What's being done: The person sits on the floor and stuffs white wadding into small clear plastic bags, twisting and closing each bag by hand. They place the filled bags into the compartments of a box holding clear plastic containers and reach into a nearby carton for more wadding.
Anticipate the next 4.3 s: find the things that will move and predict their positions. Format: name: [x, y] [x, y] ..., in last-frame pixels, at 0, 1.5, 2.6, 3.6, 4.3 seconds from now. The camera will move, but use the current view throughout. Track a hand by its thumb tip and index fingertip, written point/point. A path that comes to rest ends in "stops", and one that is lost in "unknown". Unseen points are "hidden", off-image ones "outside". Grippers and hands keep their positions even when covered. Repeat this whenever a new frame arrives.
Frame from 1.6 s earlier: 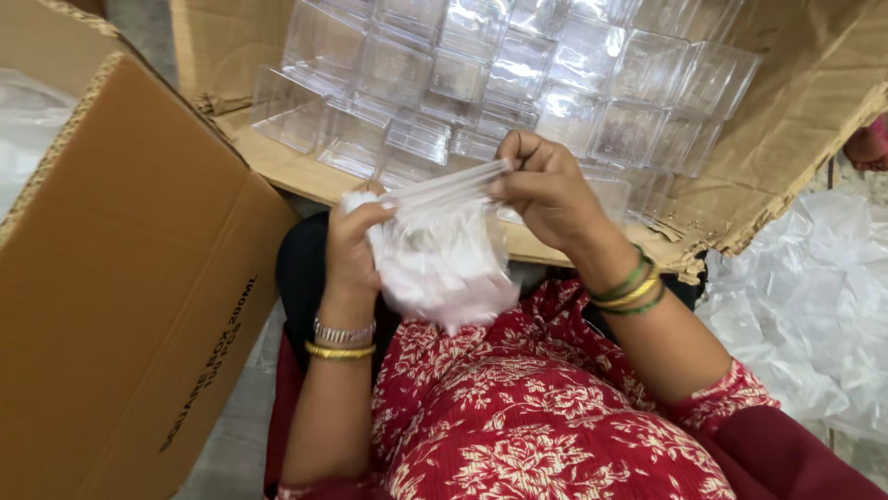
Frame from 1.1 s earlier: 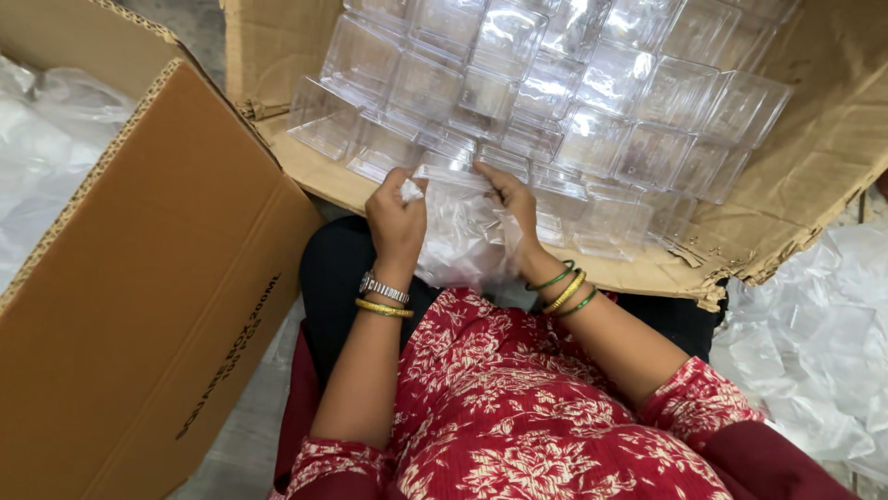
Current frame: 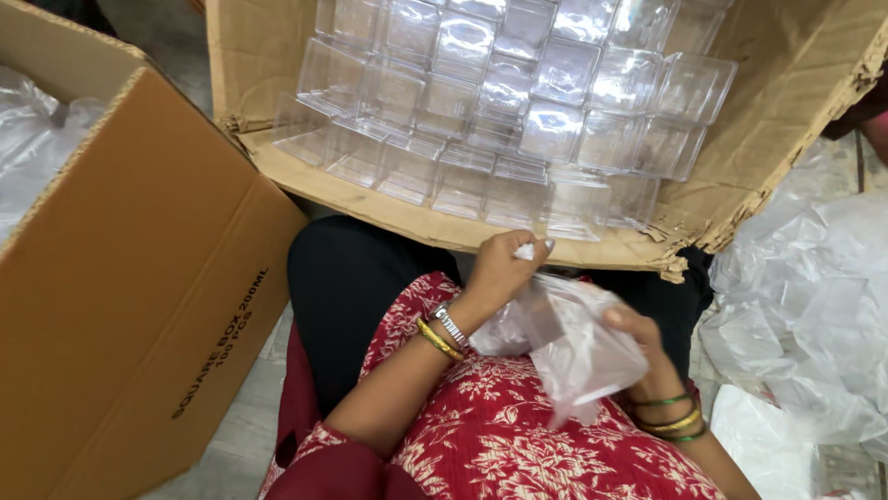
bunch of thin plastic bags: [502, 317] [516, 302] [557, 272] [530, 297] [541, 301]
clear square plastic box: [576, 206] [576, 206] [568, 211] [576, 270] [860, 321]
left hand: [550, 242]/[537, 256] [512, 256]/[502, 245] [537, 209]/[532, 202] [546, 225]/[553, 218] [550, 242]/[554, 221]
right hand: [612, 306]/[567, 287] [563, 260]/[563, 250] [598, 215]/[593, 195] [625, 258]/[595, 235] outside

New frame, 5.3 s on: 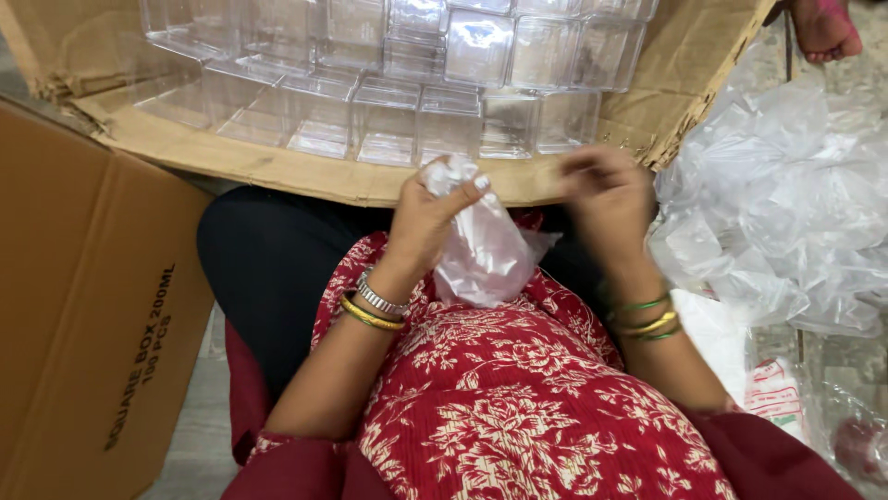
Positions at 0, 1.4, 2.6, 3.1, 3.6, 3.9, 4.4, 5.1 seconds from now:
bunch of thin plastic bags: [479, 243] [446, 221] [420, 166] [435, 226] [428, 238] [455, 231] [464, 210] [466, 241]
clear square plastic box: [448, 125] [448, 125] [454, 136] [484, 137] [502, 283] [657, 220] [814, 182] hidden
left hand: [476, 183]/[469, 169] [435, 181]/[433, 170] [422, 155]/[417, 132] [436, 142]/[446, 142] [479, 182]/[480, 192] [491, 188]/[481, 176] [475, 184]/[474, 174] [477, 213]/[464, 192]
right hand: [581, 171]/[584, 167] [502, 167]/[494, 175] [480, 138]/[476, 116] [512, 137]/[502, 118] [511, 227]/[489, 233] [679, 197]/[662, 196] [807, 157]/[873, 139] [489, 194]/[494, 182]

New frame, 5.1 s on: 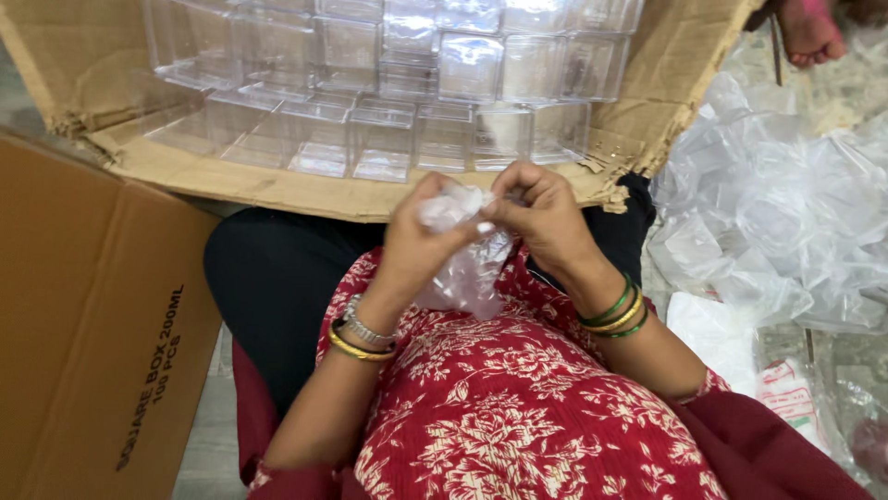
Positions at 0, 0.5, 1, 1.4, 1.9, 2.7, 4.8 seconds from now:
bunch of thin plastic bags: [465, 253] [431, 249] [427, 275] [415, 185] [417, 199] [451, 266] [397, 231]
clear square plastic box: [444, 137] [444, 137] [444, 137] [444, 137] [425, 171] [536, 295] hidden
left hand: [475, 225]/[461, 204] [412, 215]/[399, 197] [381, 200]/[398, 215] [370, 149]/[355, 144] [371, 150]/[359, 141] [458, 199]/[455, 212] [385, 206]/[376, 209]
right hand: [485, 206]/[490, 194] [462, 198]/[459, 200] [470, 178]/[467, 198] [428, 114]/[419, 114] [429, 153]/[423, 123] [532, 230]/[516, 233] unknown

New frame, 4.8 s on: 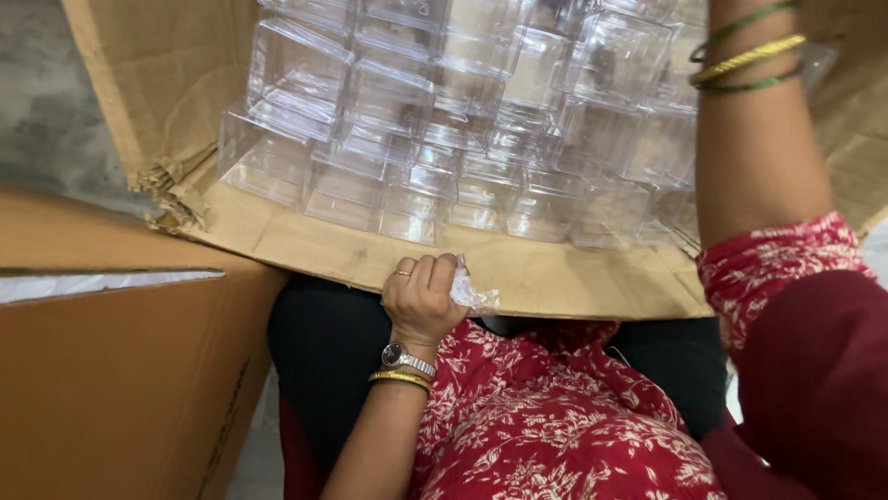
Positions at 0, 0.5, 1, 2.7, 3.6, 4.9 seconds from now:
bunch of thin plastic bags: [470, 290] [469, 288] [467, 274] [461, 283] [554, 337] [535, 434]
clear square plastic box: hidden hidden [550, 189] [564, 230] stops
left hand: [459, 260]/[450, 263] [456, 260]/[449, 262] [461, 254]/[451, 244] [451, 254]/[440, 251] [547, 285]/[555, 228] [538, 299]/[542, 316]

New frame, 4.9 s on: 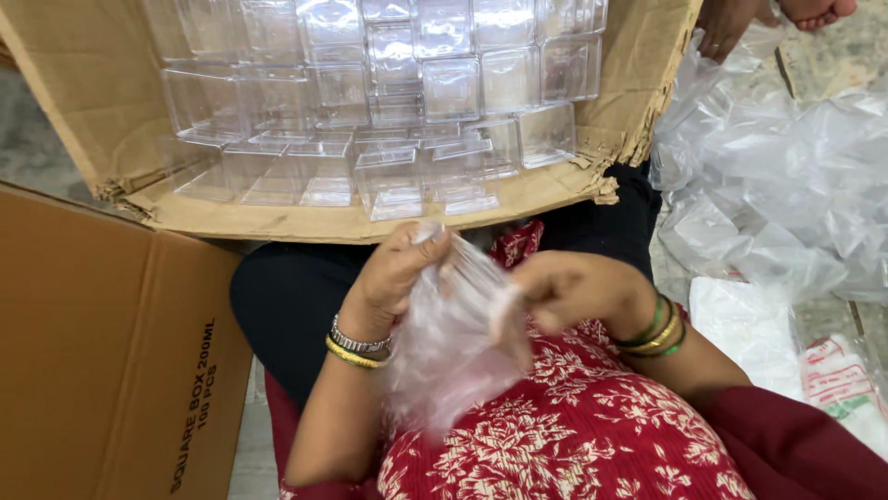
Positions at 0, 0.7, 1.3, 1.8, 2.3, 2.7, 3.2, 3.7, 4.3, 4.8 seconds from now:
bunch of thin plastic bags: [447, 333] [450, 200] [473, 282] [482, 291] [476, 230] [463, 228] [495, 230] [442, 247] [448, 256] [430, 266]
clear square plastic box: [461, 172] [471, 174] [513, 184] [548, 269] [768, 159] [770, 188] hidden hidden hidden hidden
left hand: [437, 227]/[450, 244] [443, 194]/[434, 189] [467, 193]/[471, 186] [498, 206]/[498, 225] [490, 209]/[478, 176] [504, 213]/[498, 182] [511, 215]/[517, 192] [439, 217]/[431, 202] [423, 216]/[424, 214] [395, 219]/[392, 221]
right hand: [540, 302]/[504, 307] [509, 169]/[490, 143] [546, 164]/[519, 152] [542, 215]/[509, 228] [812, 166]/[818, 163] [738, 179]/[813, 176] [541, 223]/[537, 201] [494, 208]/[487, 200] [487, 213]/[474, 226] [465, 186]/[471, 176]

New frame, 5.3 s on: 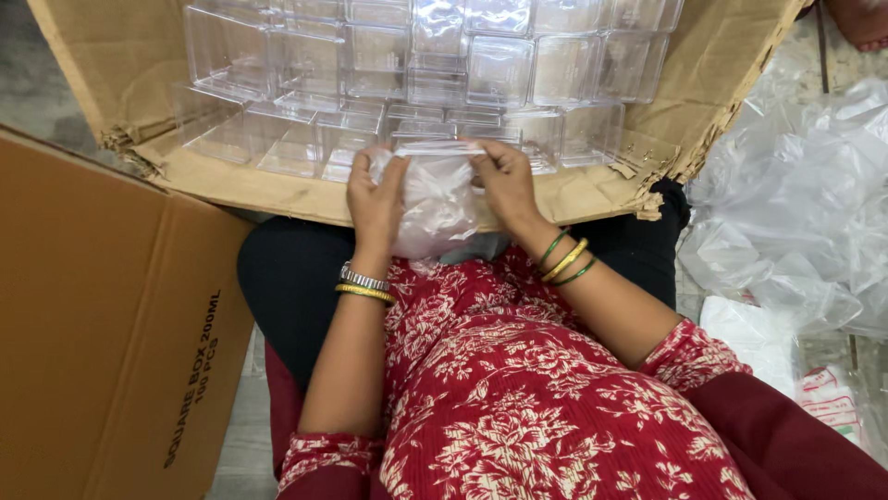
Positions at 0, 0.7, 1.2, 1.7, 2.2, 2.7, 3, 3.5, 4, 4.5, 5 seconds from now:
bunch of thin plastic bags: [436, 206] [463, 285] [502, 240] [503, 247] [481, 261] [474, 263] [481, 256] [489, 205] [537, 208] [524, 240] [505, 275]
clear square plastic box: [433, 169] [527, 268] [772, 191] hidden hidden hidden hidden hidden hidden hidden hidden
clear square plastic box: hidden [488, 153] [488, 153] [488, 153] [488, 153] [488, 153] [488, 153] [488, 161] [560, 168] [596, 190] [570, 257]
left hand: [402, 159]/[398, 161] [495, 211]/[496, 225] [482, 192]/[481, 174] [514, 200]/[510, 182] [467, 217]/[466, 203] [454, 212]/[450, 213] [460, 202]/[470, 217] [458, 154]/[448, 142] [525, 152]/[536, 115] [561, 167]/[559, 184] [539, 193]/[540, 217]
right hand: [471, 154]/[461, 143] [539, 220]/[505, 213] [815, 196]/[787, 181] [685, 187]/[734, 157] [506, 219]/[504, 202] [507, 206]/[500, 215] [529, 194]/[520, 208] [517, 153]/[519, 119] [553, 144]/[537, 125] [630, 141]/[603, 120] [582, 228]/[563, 204]

